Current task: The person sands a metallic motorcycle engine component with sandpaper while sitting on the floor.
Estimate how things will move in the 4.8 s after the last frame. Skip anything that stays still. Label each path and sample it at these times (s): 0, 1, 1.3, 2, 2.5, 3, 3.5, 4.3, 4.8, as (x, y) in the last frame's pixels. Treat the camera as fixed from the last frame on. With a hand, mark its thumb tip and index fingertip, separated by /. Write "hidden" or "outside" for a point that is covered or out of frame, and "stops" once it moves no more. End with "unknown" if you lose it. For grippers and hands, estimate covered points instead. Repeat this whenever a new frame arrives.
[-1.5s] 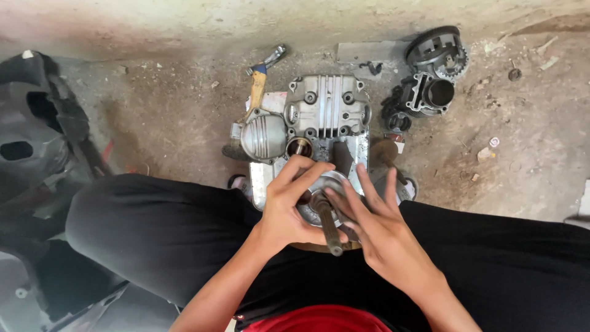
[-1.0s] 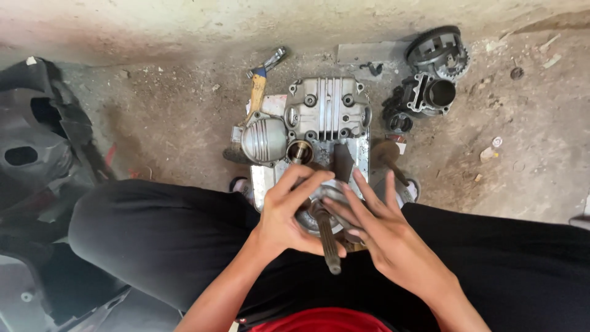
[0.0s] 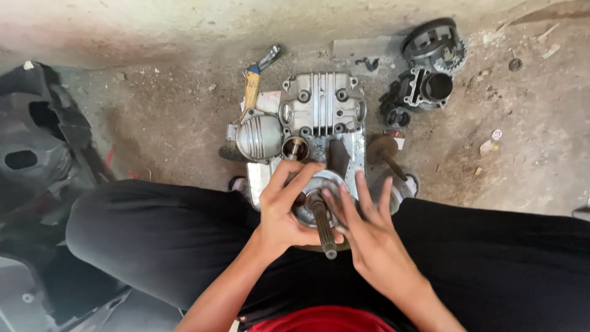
folded piece of sandpaper: (338, 206) (335, 205) (334, 201) (331, 200) (335, 198) (332, 185) (340, 205) (345, 199) (328, 189)
right hand: (349, 229)/(345, 185) (347, 231)/(345, 187) (345, 227)/(345, 182) (352, 230)/(342, 182) (351, 225)/(343, 183) (348, 219)/(342, 171) (362, 230)/(348, 191) (355, 231)/(350, 187) (348, 225)/(332, 177)

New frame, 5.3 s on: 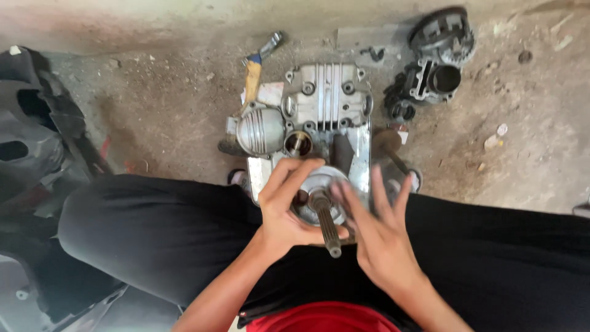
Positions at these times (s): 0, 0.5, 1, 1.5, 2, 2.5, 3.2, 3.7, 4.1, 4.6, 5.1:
metal crankshaft with round disc and splined shaft: (320, 200) (323, 200) (319, 201) (321, 204) (320, 202) (322, 201) (314, 194) (309, 200) stops
folded piece of sandpaper: (341, 195) (350, 208) (367, 196) (356, 197) (353, 195) (377, 193) (359, 199) (343, 215) (335, 226) (324, 236) (341, 193)
left hand: (348, 229)/(317, 161) (352, 234)/(318, 160) (340, 241)/(312, 163) (348, 255)/(316, 174) (342, 256)/(312, 167) (347, 235)/(324, 161) (326, 215)/(325, 160) (322, 216)/(324, 163) (322, 224)/(321, 171) (316, 218)/(323, 174) (325, 211)/(318, 172)
right hand: (359, 222)/(350, 185) (370, 234)/(356, 196) (374, 220)/(370, 190) (353, 223)/(354, 193) (354, 219)/(352, 191) (379, 209)/(366, 180) (364, 231)/(345, 204) (358, 252)/(324, 227) (364, 244)/(329, 224) (355, 256)/(321, 239) (375, 223)/(338, 202)

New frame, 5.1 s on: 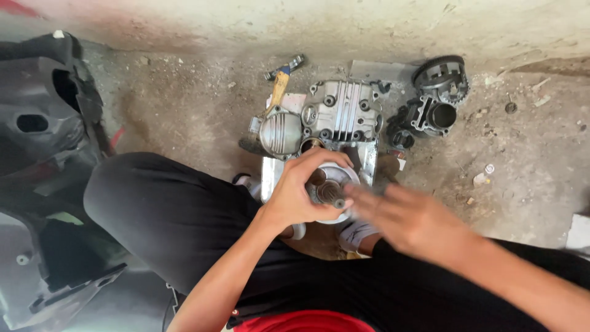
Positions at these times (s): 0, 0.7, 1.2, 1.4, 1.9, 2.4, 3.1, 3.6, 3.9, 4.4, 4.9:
metal crankshaft with round disc and splined shaft: (330, 192) (342, 192) (348, 203) (342, 206) (343, 195) (342, 186) (333, 183) (324, 185) (324, 183) (326, 183) (329, 181)
folded piece of sandpaper: (360, 192) (365, 186) (363, 194) (360, 194) (359, 188) (359, 187) (361, 187) (347, 194) (344, 197) (351, 184) (345, 201)
left hand: (347, 204)/(345, 167) (352, 190)/(352, 158) (359, 187)/(355, 172) (359, 181)/(358, 187) (354, 169)/(339, 167) (302, 162)/(315, 194) (284, 175)/(326, 149) (256, 208)/(328, 164) (271, 209)/(326, 149) (281, 206)/(329, 153) (295, 207)/(333, 155)
right hand: (388, 223)/(357, 198) (395, 225)/(354, 196) (388, 224)/(356, 202) (386, 223)/(356, 202) (383, 220)/(353, 195) (382, 224)/(352, 194) (383, 223)/(351, 191) (367, 231)/(339, 207) (374, 239)/(341, 212) (380, 225)/(348, 194) (376, 238)/(343, 211)

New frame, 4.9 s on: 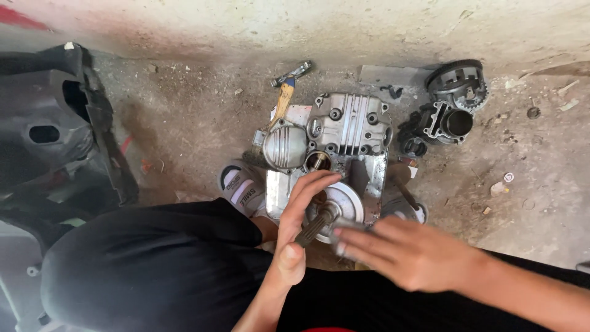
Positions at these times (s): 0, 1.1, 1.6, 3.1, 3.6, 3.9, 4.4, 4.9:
folded piece of sandpaper: (348, 226) (357, 203) (346, 227) (352, 213) (350, 214) (348, 226) (352, 214) (356, 211)
left hand: (292, 249)/(336, 179) (283, 238)/(333, 180) (286, 241)/(335, 182) (288, 241)/(332, 182) stops
right hand: (381, 266)/(346, 238) (390, 245)/(358, 212) (378, 266)/(345, 238) (385, 248)/(352, 222) (386, 249)/(351, 222) (382, 259)/(349, 235) (388, 254)/(353, 228) (388, 263)/(352, 224)

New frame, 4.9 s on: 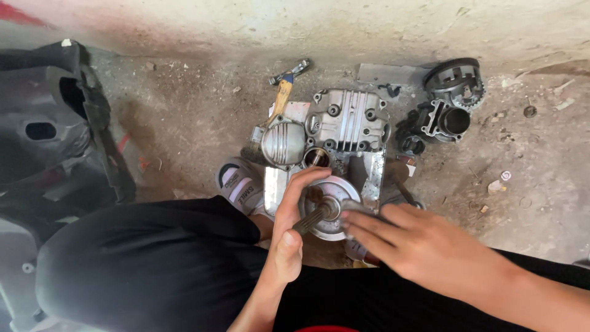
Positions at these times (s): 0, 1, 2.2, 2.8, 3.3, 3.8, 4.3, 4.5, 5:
folded piece of sandpaper: (356, 208) (360, 214) (353, 205) (355, 197) (344, 221) (354, 225) (347, 226) (355, 196) (342, 228)
left hand: (289, 233)/(325, 174) (302, 239)/(322, 170) (301, 238)/(319, 171) (294, 235)/(320, 171) (293, 235)/(322, 169) (292, 236)/(326, 177) (280, 230)/(323, 179) (278, 230)/(323, 179) (270, 225)/(311, 167)
right hand: (388, 261)/(352, 222) (391, 268)/(353, 228) (380, 263)/(345, 220) (389, 249)/(350, 207) (383, 260)/(343, 228) (392, 277)/(353, 237) (381, 274)/(339, 238) (385, 250)/(350, 211) (377, 270)/(341, 242)

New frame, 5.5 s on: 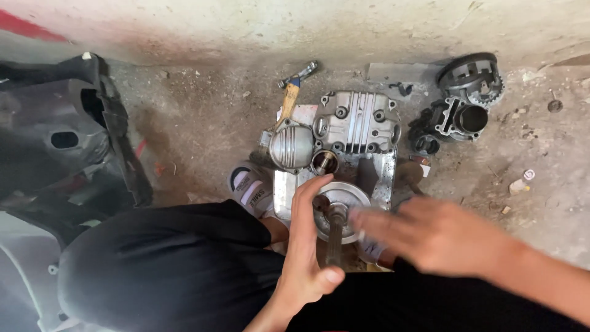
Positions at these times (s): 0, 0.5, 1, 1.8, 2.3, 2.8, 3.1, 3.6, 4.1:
folded piece of sandpaper: (363, 213) (368, 204) (368, 203) (355, 230) (367, 201) (355, 229) (356, 235) (364, 203) (356, 238)
left hand: (337, 266)/(322, 175) (299, 253)/(309, 164) (336, 267)/(318, 171) (344, 268)/(320, 174) (325, 256)/(326, 175) (317, 265)/(319, 173) (332, 280)/(316, 173) (325, 271)/(314, 171) (309, 267)/(313, 172)
right hand: (394, 253)/(360, 215) (402, 251)/(357, 216) (404, 249)/(360, 215) (390, 263)/(354, 239) (402, 245)/(367, 213) (391, 263)/(356, 239) (391, 271)/(354, 249) (400, 241)/(363, 212) (394, 248)/(359, 227)

